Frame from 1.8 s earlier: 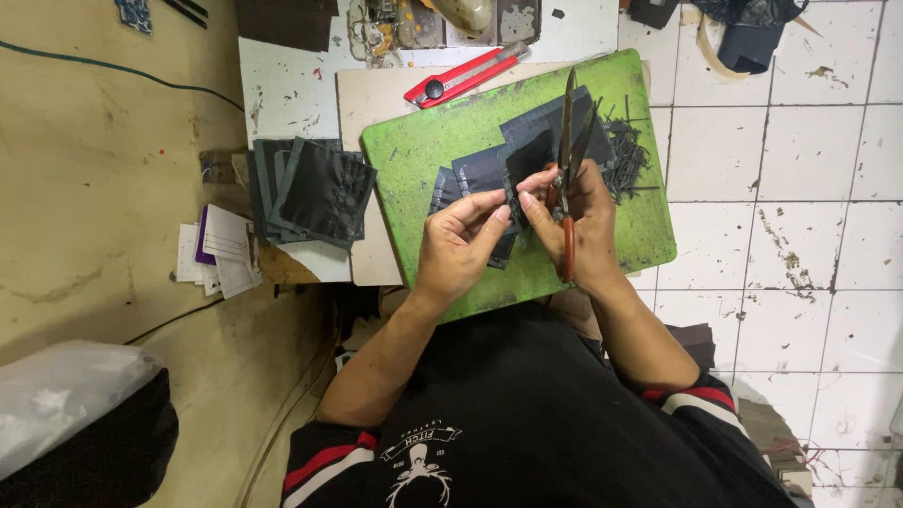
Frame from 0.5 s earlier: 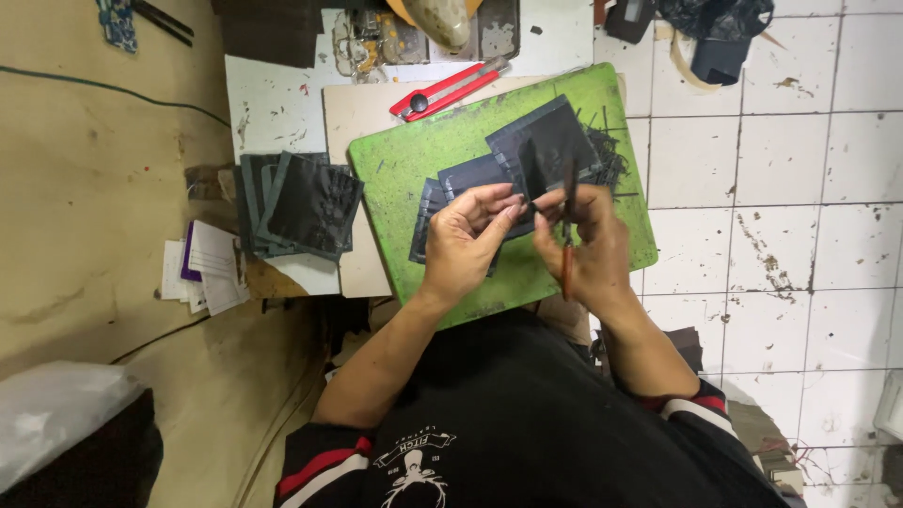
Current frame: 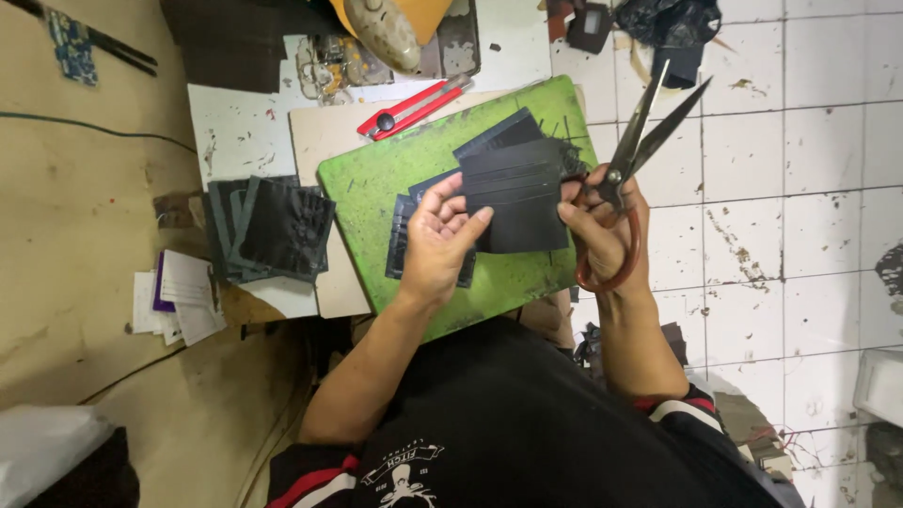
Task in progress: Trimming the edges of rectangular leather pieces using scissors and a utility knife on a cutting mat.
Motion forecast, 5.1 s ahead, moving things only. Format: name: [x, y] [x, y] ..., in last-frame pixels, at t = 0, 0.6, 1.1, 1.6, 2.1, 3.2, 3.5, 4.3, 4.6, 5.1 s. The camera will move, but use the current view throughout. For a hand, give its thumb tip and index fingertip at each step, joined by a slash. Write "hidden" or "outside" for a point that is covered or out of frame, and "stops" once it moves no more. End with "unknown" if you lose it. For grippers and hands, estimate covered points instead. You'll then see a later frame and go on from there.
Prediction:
large scissors with reddish-brown handles: [614, 181] [559, 219] [464, 238] [451, 246] [459, 238] [465, 224] [462, 224] [476, 219] [468, 218] [460, 230]
black rectangular leather piece: [514, 196] [468, 207] [442, 205] [447, 204] [447, 204] [451, 199] [451, 198] [451, 200] [455, 191] [460, 190]
left hand: [482, 213]/[458, 178] [468, 233]/[408, 188] [434, 256]/[429, 230] [429, 258]/[428, 239] [430, 248]/[428, 236] [431, 242]/[430, 227] [432, 241]/[432, 227] [431, 234]/[432, 223] stops
right hand: [563, 199]/[591, 177] [500, 231]/[527, 216] [443, 246]/[446, 227] [434, 252]/[445, 235] [441, 241]/[447, 229] [439, 237]/[450, 221] [440, 230]/[449, 219] [448, 230]/[459, 214] [437, 230]/[456, 212] [444, 227]/[450, 217]

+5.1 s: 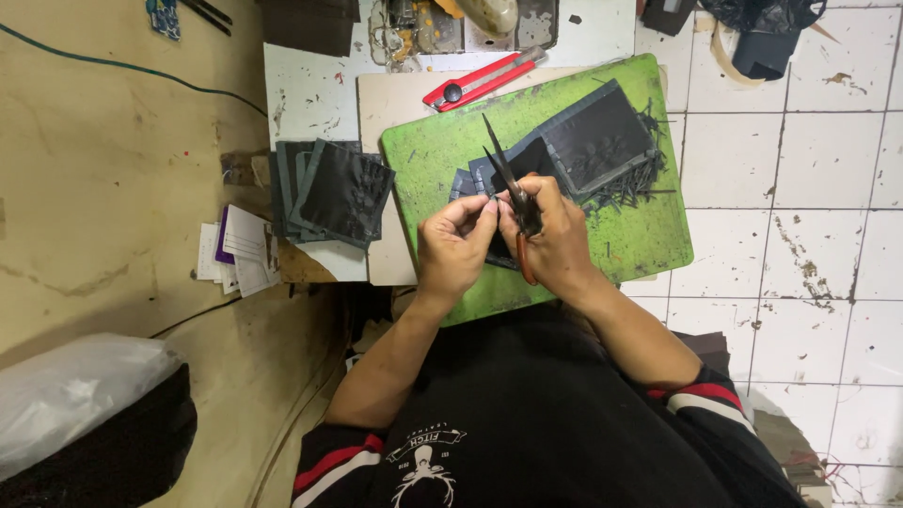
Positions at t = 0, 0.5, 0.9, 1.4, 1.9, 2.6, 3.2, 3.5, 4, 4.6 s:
large scissors with reddish-brown handles: [521, 207] [533, 196] [531, 195] [523, 201] [534, 187] [528, 288] [517, 280] stops
black rectangular leather piece: [525, 167] [520, 167] [528, 166] [528, 164] [522, 167] [513, 165] [521, 170] [519, 169] [513, 171] [508, 173]
left hand: [493, 208]/[494, 198] [495, 204]/[496, 187] [494, 207]/[501, 189] [493, 204]/[496, 189] [491, 191]/[497, 184] [446, 179]/[453, 176] [450, 182]/[457, 180] stops
right hand: [504, 203]/[512, 193] [509, 203]/[519, 187] [501, 199]/[518, 188] [508, 195]/[515, 186] [507, 195]/[521, 180] [564, 286]/[517, 313] [537, 277]/[499, 298] [542, 276]/[503, 300] [549, 272]/[502, 297] [551, 275]/[504, 301]

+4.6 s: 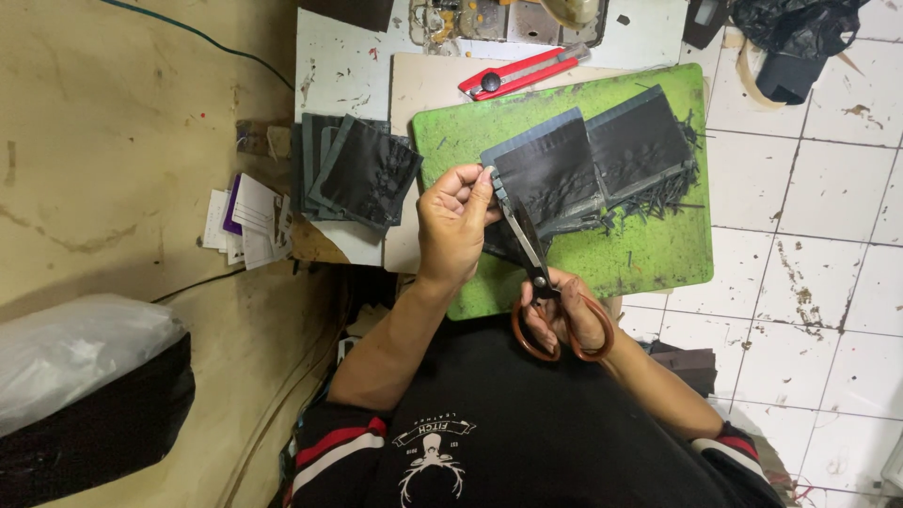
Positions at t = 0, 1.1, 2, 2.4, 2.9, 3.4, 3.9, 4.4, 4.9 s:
right hand: [576, 281]/[522, 301] [574, 275]/[520, 294] [578, 275]/[522, 291] [585, 273]/[526, 288] [577, 269]/[529, 291] [586, 261]/[528, 290] [577, 259]/[523, 284] [592, 260]/[525, 290] [592, 258]/[527, 289]

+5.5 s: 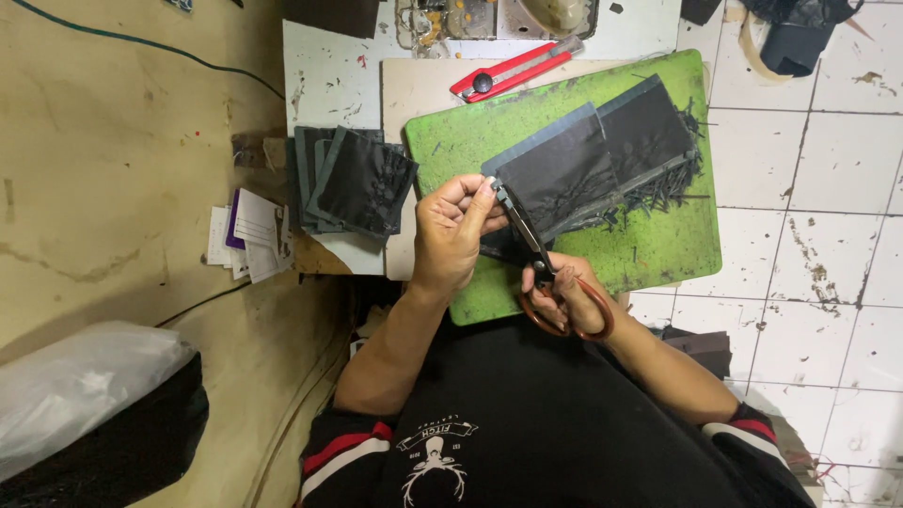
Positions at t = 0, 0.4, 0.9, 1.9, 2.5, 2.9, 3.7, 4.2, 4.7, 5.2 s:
large scissors with reddish-brown handles: [542, 265] [543, 264] [547, 264] [584, 242] [598, 257] [568, 280] [550, 293] [548, 292] [547, 291] [541, 290]
black rectangular leather piece: [552, 169] [553, 168] [564, 178] [534, 190] [534, 190] [538, 186] [546, 191] stops
left hand: [491, 183]/[501, 187] [491, 183]/[502, 187] [500, 193]/[512, 193] [478, 192]/[490, 191] [483, 194]/[486, 192] [482, 192]/[487, 186] [497, 214]/[491, 201] [504, 216]/[497, 203] stops
right hand: [566, 265]/[525, 288] [575, 262]/[524, 287] [581, 257]/[526, 288] [622, 233]/[562, 263] [623, 245]/[573, 270] [591, 273]/[548, 301] [577, 282]/[531, 315] [577, 286]/[523, 309] [581, 280]/[526, 312] [578, 280]/[519, 308]

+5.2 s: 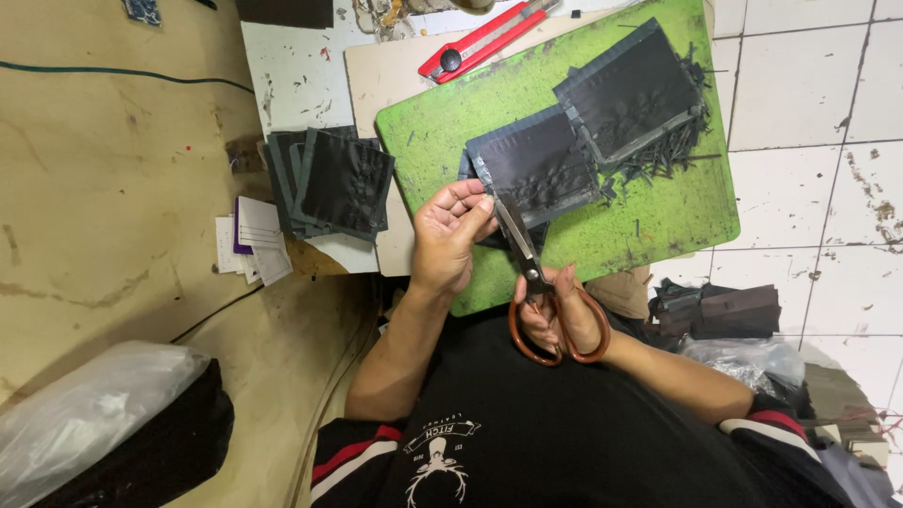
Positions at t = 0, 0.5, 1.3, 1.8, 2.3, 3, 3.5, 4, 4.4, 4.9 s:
large scissors with reddish-brown handles: [533, 275] [553, 267] [534, 273] [533, 271] [535, 270] [553, 262] [545, 266] [545, 267] [548, 260] [565, 248]
left hand: [488, 199]/[481, 185] [492, 201]/[484, 187] [490, 201]/[485, 187] [486, 185]/[490, 184] [487, 187]/[491, 187] [484, 187]/[489, 186] [488, 187]/[493, 186] [491, 188]/[496, 188] [490, 188]/[496, 189] [497, 182]/[480, 176]
right hand: [571, 262]/[514, 295] [580, 282]/[530, 288] [574, 261]/[513, 291] [565, 261]/[513, 292] [559, 260]/[515, 292] [584, 249]/[533, 286] [572, 250]/[527, 289] [571, 251]/[529, 292] [570, 249]/[535, 282] [591, 239]/[545, 271]

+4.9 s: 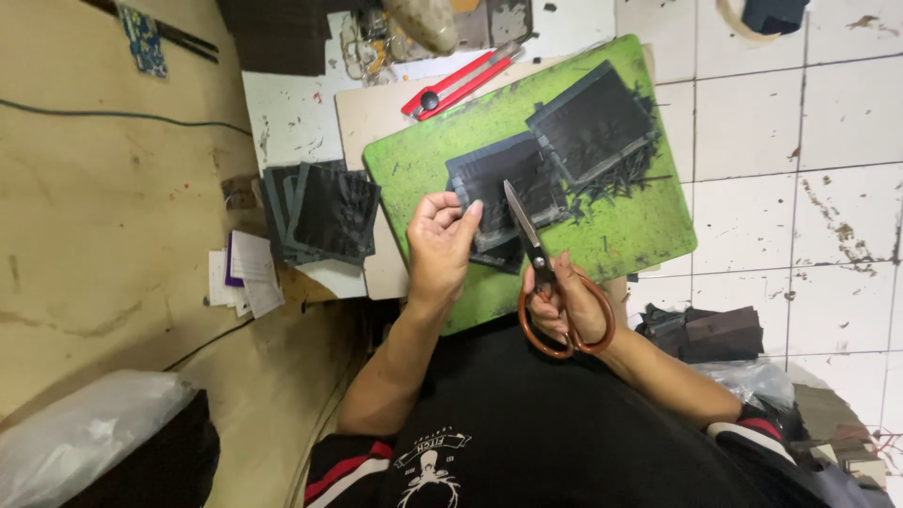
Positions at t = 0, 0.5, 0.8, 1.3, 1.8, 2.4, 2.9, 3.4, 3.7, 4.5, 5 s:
large scissors with reddish-brown handles: [539, 262] [582, 216] [576, 194] [607, 178] [555, 190] [598, 206] [618, 194] [572, 158] [583, 169] [576, 188] [577, 185]
black rectangular leather piece: [508, 192] [482, 190] [506, 201] [540, 188] [330, 207] stops
black rectangular leather piece: [480, 158] [480, 158] [480, 158] [480, 158] [480, 158] [515, 183] [492, 187] [485, 184] [477, 183] [475, 176] [467, 179]
left hand: [474, 205]/[459, 200] [442, 208]/[437, 196] [464, 227]/[461, 214] [489, 282]/[461, 227] [282, 239]/[273, 235] [498, 198]/[460, 160] [487, 188]/[466, 171] [424, 183]/[427, 172] [443, 188]/[432, 169] [435, 190]/[421, 174] [422, 193]/[411, 177]
right hand: [562, 252]/[522, 285] [583, 212]/[555, 225] [535, 218]/[545, 204] [575, 197]/[591, 203] [533, 204]/[525, 202] [570, 221]/[570, 212] [590, 206]/[588, 199] [536, 178]/[546, 165] [542, 198]/[553, 176] [537, 206]/[547, 187] [541, 187]/[555, 165]

